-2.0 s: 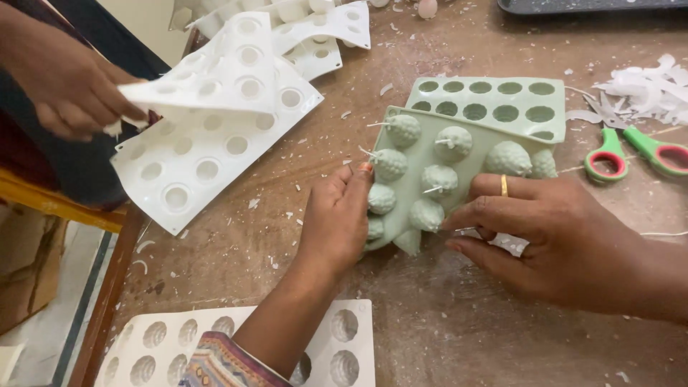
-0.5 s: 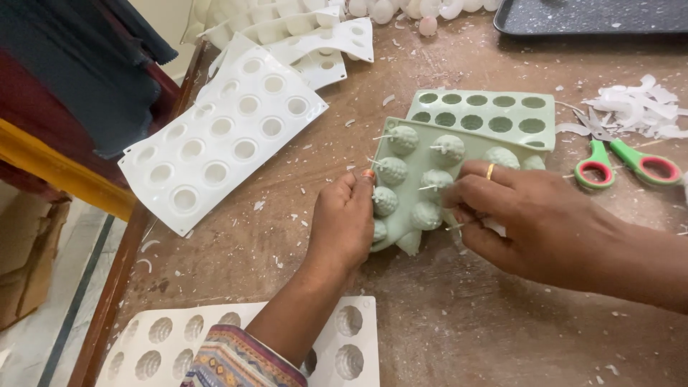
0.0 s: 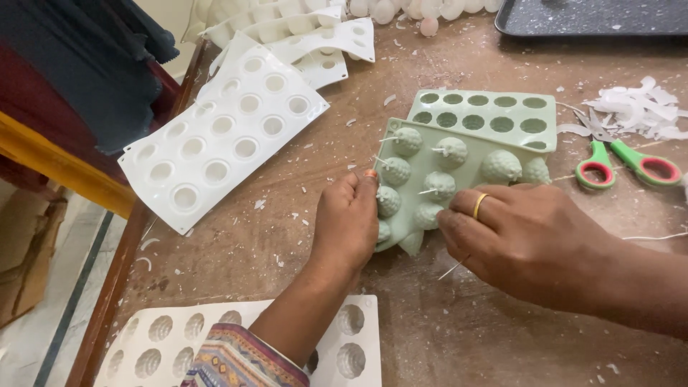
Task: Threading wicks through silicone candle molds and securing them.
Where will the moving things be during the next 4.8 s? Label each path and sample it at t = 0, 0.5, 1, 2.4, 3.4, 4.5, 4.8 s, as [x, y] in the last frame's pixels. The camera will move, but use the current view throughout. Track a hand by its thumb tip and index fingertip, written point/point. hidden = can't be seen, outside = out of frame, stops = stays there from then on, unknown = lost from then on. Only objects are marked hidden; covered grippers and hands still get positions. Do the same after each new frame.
green silicone candle mold: [451, 167] [453, 165] [454, 166] [455, 169] [456, 171] [459, 221] [457, 215]
thin metal needle: [454, 268] [427, 242] [477, 253] [458, 268] [460, 270] [512, 137] [564, 192]
left hand: [373, 173]/[389, 194] [376, 174]/[388, 200] [376, 173]/[389, 200] [376, 174]/[389, 201] [377, 176]/[393, 198] [461, 276]/[429, 243] [426, 224]/[412, 198]
right hand: [445, 234]/[445, 221] [436, 246]/[458, 222] [459, 237]/[454, 215] [455, 237]/[453, 225] [476, 263]/[484, 240] [538, 153]/[502, 142] [532, 167]/[521, 157]

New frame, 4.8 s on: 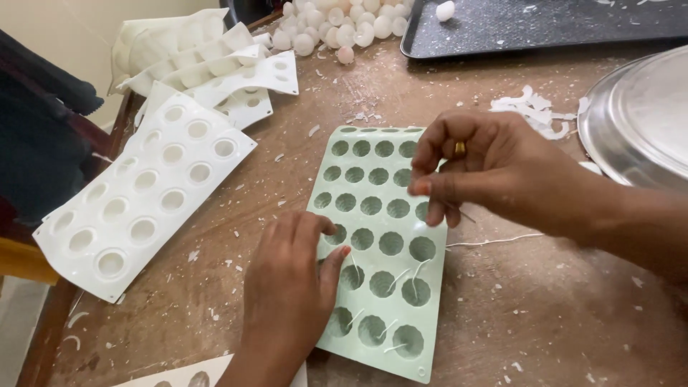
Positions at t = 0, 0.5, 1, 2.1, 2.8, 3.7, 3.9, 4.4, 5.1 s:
green silicone candle mold: [378, 239] [357, 229] stops
thin metal needle: [457, 210] [436, 251] hidden [377, 301] [384, 265] [411, 288] [411, 289] [414, 289] [370, 293]
white wick thread: [495, 241] [405, 275] [391, 265] [426, 280] [408, 230] [409, 244] [408, 245] [410, 247] [403, 275]
left hand: [345, 254]/[327, 231] [397, 287]/[390, 269] [389, 284]/[388, 266] [411, 294]/[410, 278] [393, 281]/[404, 285] [409, 297]/[399, 259] [412, 297]/[400, 262] [415, 297]/[400, 264] [398, 278]/[400, 282]
right hand: [426, 190]/[418, 180] [414, 275]/[404, 248] [401, 269]/[399, 269] [450, 287]/[448, 278] [430, 239]/[418, 241] [429, 262]/[424, 249] [428, 265]/[429, 251] [429, 268]/[429, 254] [426, 292]/[421, 278]

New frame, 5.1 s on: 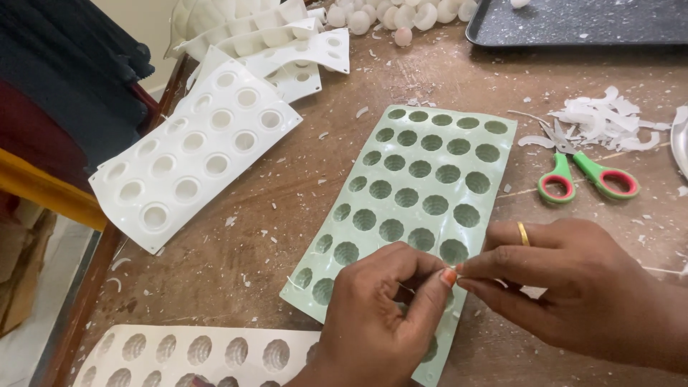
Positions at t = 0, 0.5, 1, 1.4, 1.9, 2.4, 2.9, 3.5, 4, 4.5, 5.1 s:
thin metal needle: [414, 288] [449, 264] [440, 250] [458, 278] stops
white wick thread: [458, 275] [472, 274] [482, 261] [488, 244] [488, 242] [487, 243] [488, 246] [486, 243] stops
left hand: [448, 277]/[447, 282] [450, 283]/[439, 294] [453, 290]/[463, 273] [454, 292]/[430, 253] [461, 296]/[431, 250] [463, 295]/[432, 250] [463, 296]/[432, 250] [460, 295]/[432, 250] stops
right hand: [473, 296]/[470, 280] [476, 294]/[472, 287] [490, 257]/[487, 248] [477, 264]/[471, 256] [473, 259]/[470, 250] [473, 262]/[474, 256] [473, 263]/[477, 257] [469, 260]/[473, 255] [471, 258]/[467, 251] stops

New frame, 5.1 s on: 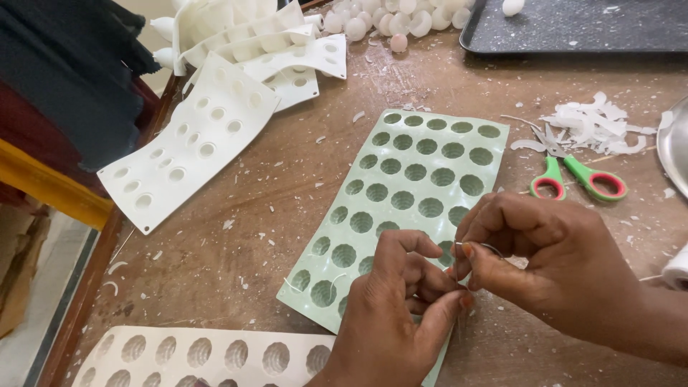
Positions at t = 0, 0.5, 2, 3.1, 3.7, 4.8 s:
thin metal needle: [456, 279] [455, 281] [471, 292] [455, 279] [454, 274] hidden
white wick thread: [483, 245] [469, 257] [493, 279] [485, 253] [488, 255] [569, 281]
left hand: [459, 294]/[429, 251] [460, 296]/[432, 251] [463, 308]/[447, 259] [451, 299]/[458, 261] [435, 296]/[457, 272] [431, 286]/[456, 270]
right hand: [469, 262]/[466, 253] [468, 260]/[459, 250] [487, 246]/[479, 267] [499, 220]/[462, 202] [513, 265]/[511, 258] [577, 145]/[578, 137]

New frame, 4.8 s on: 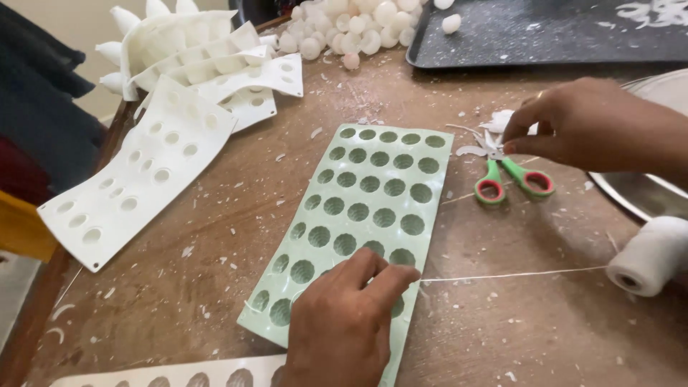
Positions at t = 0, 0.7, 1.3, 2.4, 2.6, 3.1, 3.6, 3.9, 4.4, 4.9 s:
green and red scissors: [502, 167] [507, 186] outside [484, 371] [485, 380] [467, 355] [568, 214] [567, 215] [542, 215] [542, 215]
thin metal needle: hidden hidden hidden hidden hidden hidden hidden hidden [329, 238] [344, 226]
white wick thread: [505, 275] [497, 286] [496, 288] [507, 300] [501, 304] [506, 293] [523, 329] [518, 323] [356, 222] [375, 225]
left hand: [387, 291]/[408, 274] [378, 282]/[379, 279] [373, 276]/[373, 271] [372, 268]/[366, 266] [371, 266]/[365, 264] [376, 273]/[371, 270] [366, 270]/[368, 264] [363, 271]/[369, 256] [323, 235]/[331, 229] [324, 230]/[331, 227]
right hand: [510, 151]/[512, 145] [533, 207]/[551, 193] outside/[516, 323] [504, 354]/outside [517, 373]/outside [490, 337]/outside [574, 246]/[607, 235] [559, 232]/[547, 216] [374, 296]/[363, 279] [402, 243]/[395, 242]

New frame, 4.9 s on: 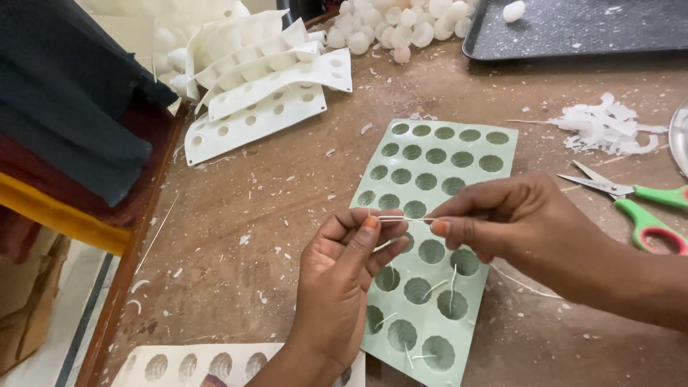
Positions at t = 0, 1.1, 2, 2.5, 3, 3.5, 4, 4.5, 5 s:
green silicone candle mold: [419, 234] [419, 234] [419, 234] [408, 244] [403, 215] [383, 203] [410, 210] [427, 204] [419, 209]
thin metal needle: [389, 219] [457, 193] [451, 197] [453, 180] [494, 193] [423, 244] [423, 247] [431, 231] [439, 215]
white wick thread: [421, 219] [518, 293] [552, 299] [538, 297] [585, 282] hidden hidden hidden hidden
left hand: [371, 223]/[377, 220] [328, 204]/[325, 205] [319, 328]/[361, 262] [362, 381]/[357, 254] [367, 228]/[369, 222] [382, 257]/[382, 213] [393, 252]/[351, 200] [418, 273]/[407, 236] [403, 267]/[400, 259]
right hand: [449, 238]/[441, 237] [467, 196]/[445, 176] [459, 206]/[442, 197] [477, 198]/[456, 194] [525, 181]/[494, 174] [464, 262]/[436, 253] [431, 266]/[419, 250] [434, 263]/[427, 256] [459, 257]/[451, 248]

